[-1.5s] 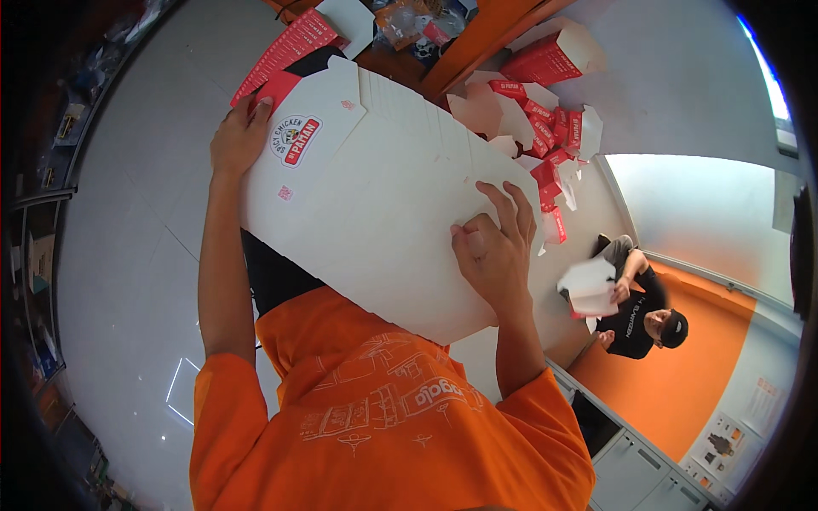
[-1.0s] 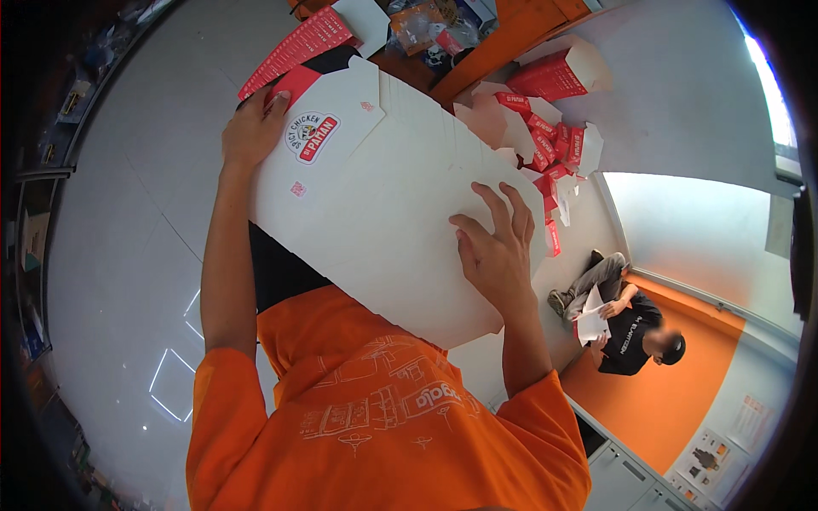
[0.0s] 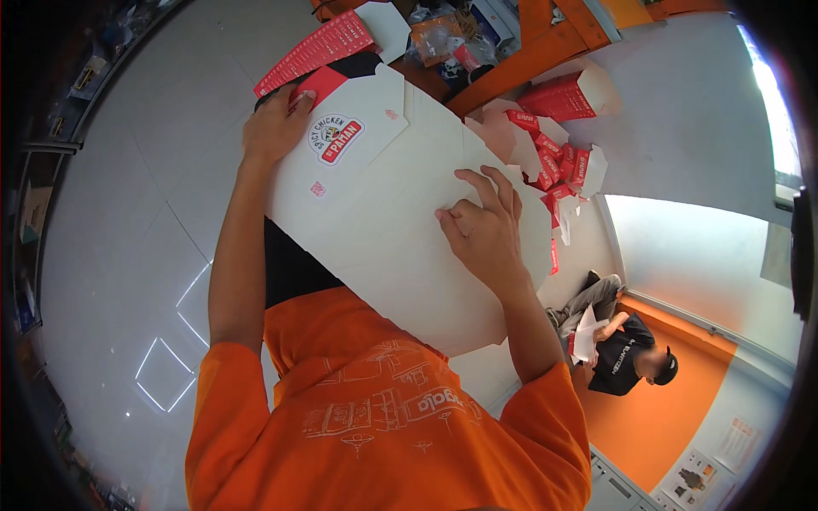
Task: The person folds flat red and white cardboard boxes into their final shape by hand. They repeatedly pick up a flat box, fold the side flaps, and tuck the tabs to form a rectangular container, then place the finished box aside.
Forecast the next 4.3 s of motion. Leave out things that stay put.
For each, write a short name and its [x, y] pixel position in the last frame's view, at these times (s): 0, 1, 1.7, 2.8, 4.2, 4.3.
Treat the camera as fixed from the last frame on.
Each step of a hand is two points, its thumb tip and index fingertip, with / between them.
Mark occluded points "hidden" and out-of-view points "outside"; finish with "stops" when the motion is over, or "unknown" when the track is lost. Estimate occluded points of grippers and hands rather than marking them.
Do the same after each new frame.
tall stack of nested red and white boxes: [403, 204] [402, 202] [400, 201] [397, 198] [448, 202] [415, 152]
left hand: [310, 93]/[290, 88] [311, 92]/[291, 88] [312, 93]/[292, 88] [313, 94]/[295, 90] [277, 126]/[287, 115] [276, 125]/[285, 115]
right hand: [444, 220]/[454, 222] [429, 200]/[439, 197] [416, 183]/[426, 184] [407, 172]/[404, 158] [543, 238]/[541, 218] [525, 190]/[529, 171]

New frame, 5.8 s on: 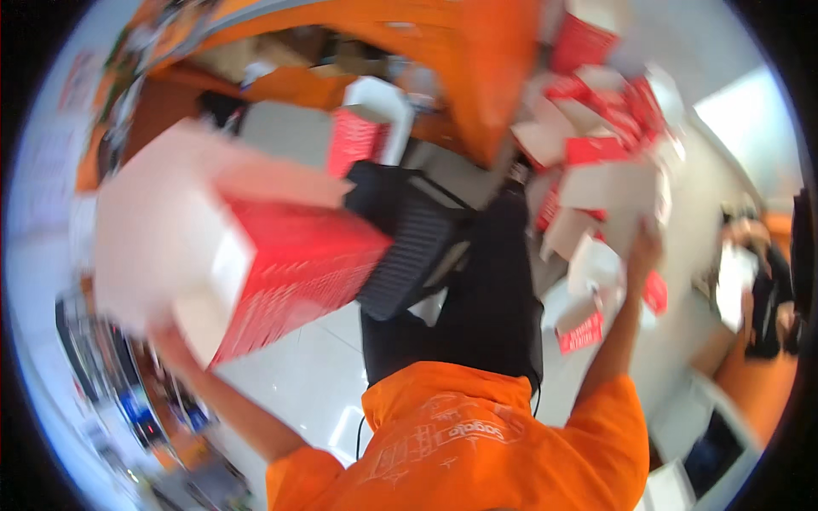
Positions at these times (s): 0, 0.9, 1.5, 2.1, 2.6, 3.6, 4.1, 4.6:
tall stack of nested red and white boxes: [262, 255] [232, 347] [258, 310] [258, 311] [271, 307] [266, 306] [264, 311] [267, 316]
red and white cardboard box: [613, 189] [127, 367] [163, 285] [138, 270] [148, 274] [172, 302] [157, 329] [165, 330]
left hand: [154, 320]/[148, 310] [197, 341]/[151, 333] [216, 323]/[196, 329] [224, 257]/[219, 226] [234, 258]/[234, 234] [209, 218]/[211, 205] [198, 253]/[199, 243] [195, 260]/[196, 251]
right hand: [640, 224]/[640, 214] [93, 262]/[91, 263] [264, 146]/[264, 142] [268, 207]/[256, 188] [277, 198]/[269, 187] [249, 206]/[244, 181] [242, 253]/[234, 229] [240, 222]/[241, 207]

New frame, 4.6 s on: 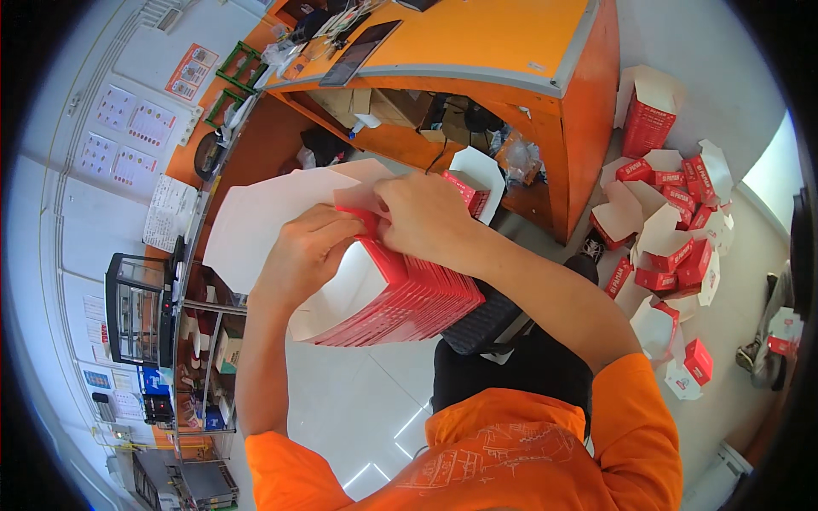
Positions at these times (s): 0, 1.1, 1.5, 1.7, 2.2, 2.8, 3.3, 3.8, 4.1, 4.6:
tall stack of nested red and white boxes: [396, 300] [409, 301] [399, 307] [402, 312] [412, 316] [556, 361] [554, 350] [550, 353] stops
red and white cardboard box: [339, 262] [371, 242] [361, 251] [366, 249] [375, 251] hidden hidden hidden hidden hidden
left hand: [352, 236]/[361, 227] [301, 271]/[315, 269] [307, 296]/[329, 286] [311, 292]/[331, 285] [328, 306]/[337, 297] [443, 305]/[441, 301] [429, 270]/[424, 268] stops
right hand: [392, 223]/[395, 213] [430, 185]/[429, 178] [406, 189]/[407, 179] [415, 206]/[410, 186] [440, 212]/[433, 191] [578, 281]/[572, 270] [677, 345]/[676, 335] [648, 395]/[654, 381] [639, 392]/[645, 382] [637, 389]/[642, 380]

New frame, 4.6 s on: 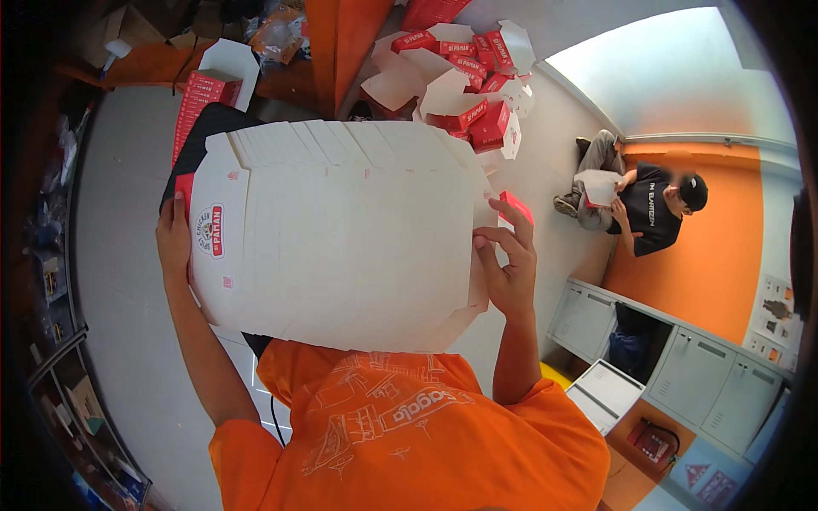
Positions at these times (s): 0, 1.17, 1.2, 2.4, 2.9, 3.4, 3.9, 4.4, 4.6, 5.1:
tall stack of nested red and white boxes: [339, 233] [335, 228] [335, 229] [327, 229] [321, 229] [320, 230] [321, 230] [316, 230] stops
right hand: [474, 244]/[477, 233] [455, 244]/[460, 236] [455, 244]/[459, 236] [427, 239]/[425, 236] [412, 237]/[404, 228] [383, 232]/[393, 228] [370, 232]/[377, 225] [355, 227]/[353, 219] [344, 223]/[351, 218] [333, 218]/[336, 213]

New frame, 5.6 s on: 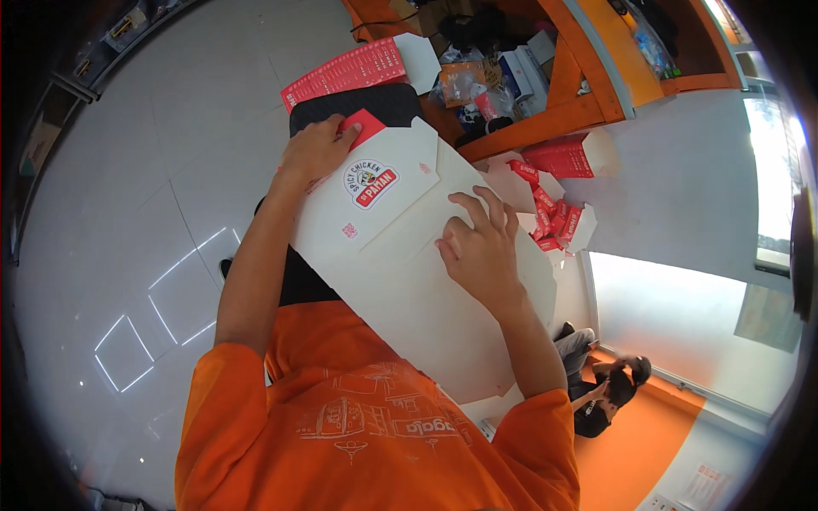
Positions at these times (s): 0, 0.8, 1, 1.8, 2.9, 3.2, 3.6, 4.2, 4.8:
tall stack of nested red and white boxes: [422, 253] [420, 249] [421, 248] [413, 244] [345, 156] [285, 8] hidden [672, 26] [654, 11]
left hand: [358, 126]/[340, 126] [360, 127]/[343, 126] [360, 126]/[343, 126] [335, 139]/[320, 125] [195, 164]/[221, 152] [147, 121]/[185, 115] outside [629, 38]/[623, 3] outside
right hand: [445, 242]/[455, 245] [429, 230]/[436, 229] [428, 231]/[434, 231] [491, 253]/[497, 218] [412, 257]/[418, 184] [371, 112]/[420, 84] unknown

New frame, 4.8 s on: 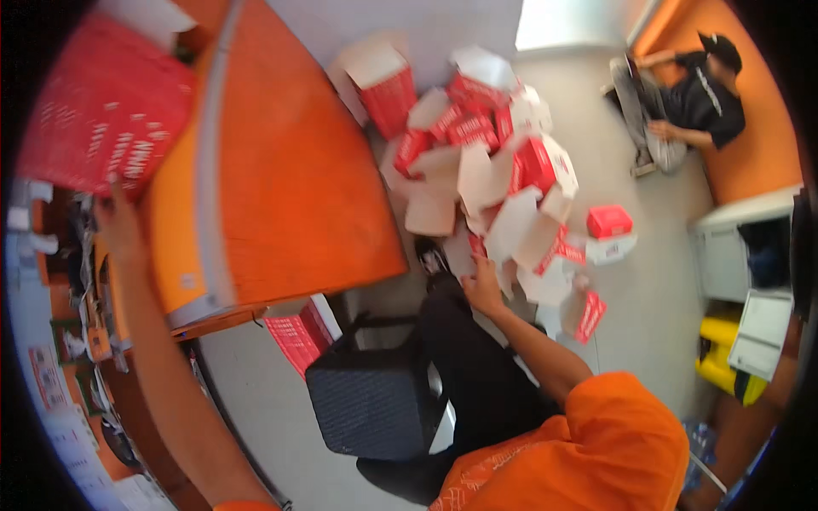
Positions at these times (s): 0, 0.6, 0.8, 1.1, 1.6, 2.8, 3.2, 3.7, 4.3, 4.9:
tall stack of nested red and white boxes: [109, 109] [106, 144] [122, 143] [122, 143] [122, 143] hidden hidden hidden hidden hidden
red and white cardboard box: [529, 235] [528, 233] [525, 223] [434, 345] [330, 422] [318, 490] outside [353, 439] [339, 443] [342, 452]
red and white cardboard box: hidden [485, 260] [485, 260] [485, 260] [485, 260] [418, 364] [353, 446] [370, 423] [385, 403] [383, 409]
left hand: [116, 185]/[100, 192] [94, 216]/[92, 217] [91, 280]/[81, 270] [374, 431]/[362, 419] [359, 453]/[360, 450] [362, 488]/[348, 489] outside [384, 444]/[364, 440] [368, 456]/[353, 452] [382, 441]/[351, 445]
right hand: [457, 280]/[471, 253] [526, 268]/[525, 261] [520, 268]/[518, 265] [435, 396]/[432, 391] [475, 307]/[474, 301] [461, 390]/[439, 369] [362, 476]/[332, 460] [397, 366]/[387, 354] [385, 390]/[381, 378] [390, 393]/[370, 385]

